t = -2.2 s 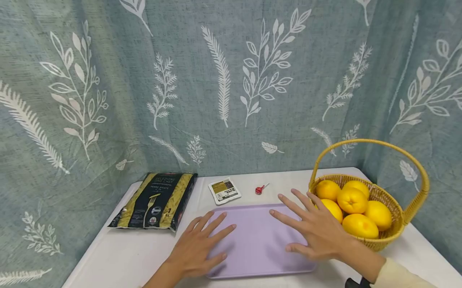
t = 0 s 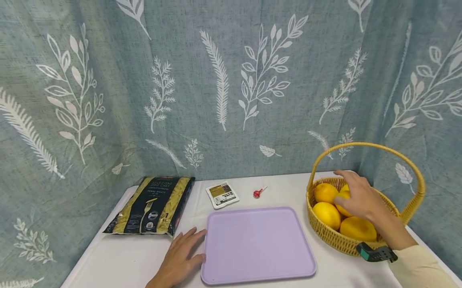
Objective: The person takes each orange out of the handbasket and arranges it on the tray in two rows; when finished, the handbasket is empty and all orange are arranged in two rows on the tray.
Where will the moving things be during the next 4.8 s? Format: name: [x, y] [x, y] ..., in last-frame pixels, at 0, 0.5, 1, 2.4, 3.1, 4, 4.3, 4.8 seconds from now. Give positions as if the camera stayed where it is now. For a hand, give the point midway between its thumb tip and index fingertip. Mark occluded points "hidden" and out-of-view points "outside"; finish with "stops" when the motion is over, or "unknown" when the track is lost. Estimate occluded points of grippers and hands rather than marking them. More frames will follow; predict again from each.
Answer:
orange: [346, 202] [346, 203] [347, 202] [348, 204] [347, 198] [338, 192] [331, 191] [315, 188]
right hand: [322, 183] [324, 187] [325, 190] [329, 197] [328, 192] [318, 185] [313, 184] [297, 182]

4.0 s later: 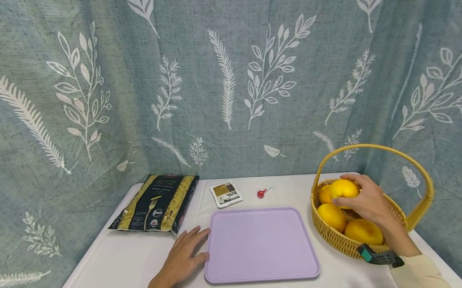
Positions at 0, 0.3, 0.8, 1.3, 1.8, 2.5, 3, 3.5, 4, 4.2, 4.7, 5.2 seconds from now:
orange: [344, 193] [337, 191] [322, 187] [303, 187] [284, 188] [260, 195] [247, 201] [237, 207] [230, 212] [227, 214] [222, 217] [222, 218]
right hand: [323, 186] [319, 184] [303, 182] [286, 182] [267, 183] [244, 191] [231, 197] [223, 203] [216, 208] [214, 211] [210, 214] [208, 217]

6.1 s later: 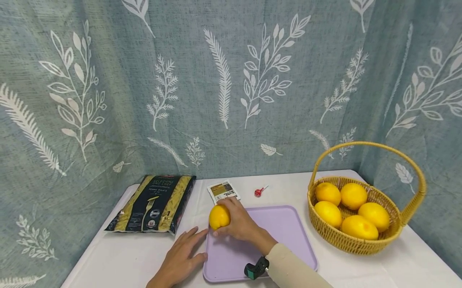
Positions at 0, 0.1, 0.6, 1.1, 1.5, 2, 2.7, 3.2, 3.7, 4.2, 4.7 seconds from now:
right hand: [207, 215] [207, 215] [210, 212] [220, 200] [230, 195] [240, 192] [262, 187] [278, 186] [294, 188] [304, 185] [304, 181]

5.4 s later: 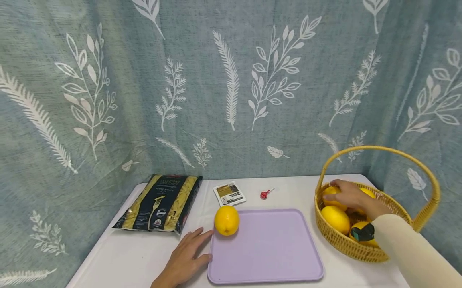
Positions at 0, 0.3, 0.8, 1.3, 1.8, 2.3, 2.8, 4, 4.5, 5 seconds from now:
orange: [334, 197] [332, 196] [333, 197] [336, 195] [336, 193] [336, 190] [333, 190] [302, 189] [286, 195] [270, 203]
right hand: [314, 189] [314, 190] [315, 190] [318, 188] [318, 184] [318, 181] [317, 179] [289, 179] [274, 184] [260, 190]

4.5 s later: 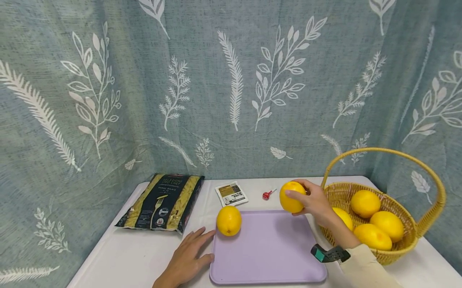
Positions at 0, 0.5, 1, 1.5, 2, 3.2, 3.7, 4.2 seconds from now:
orange: [293, 197] [278, 204] [266, 213] [258, 218] [254, 218] stops
right hand: [277, 185] [263, 190] [251, 201] [244, 206] [239, 206] [243, 206] [245, 206] [248, 205]

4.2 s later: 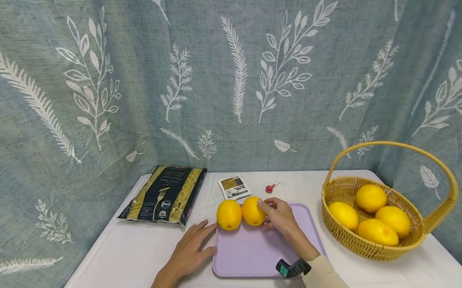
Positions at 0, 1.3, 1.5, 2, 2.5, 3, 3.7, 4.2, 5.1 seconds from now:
right hand: [251, 199] [290, 179] [295, 180] [310, 181] [329, 181] [344, 181] [347, 191] [347, 195] [346, 190]

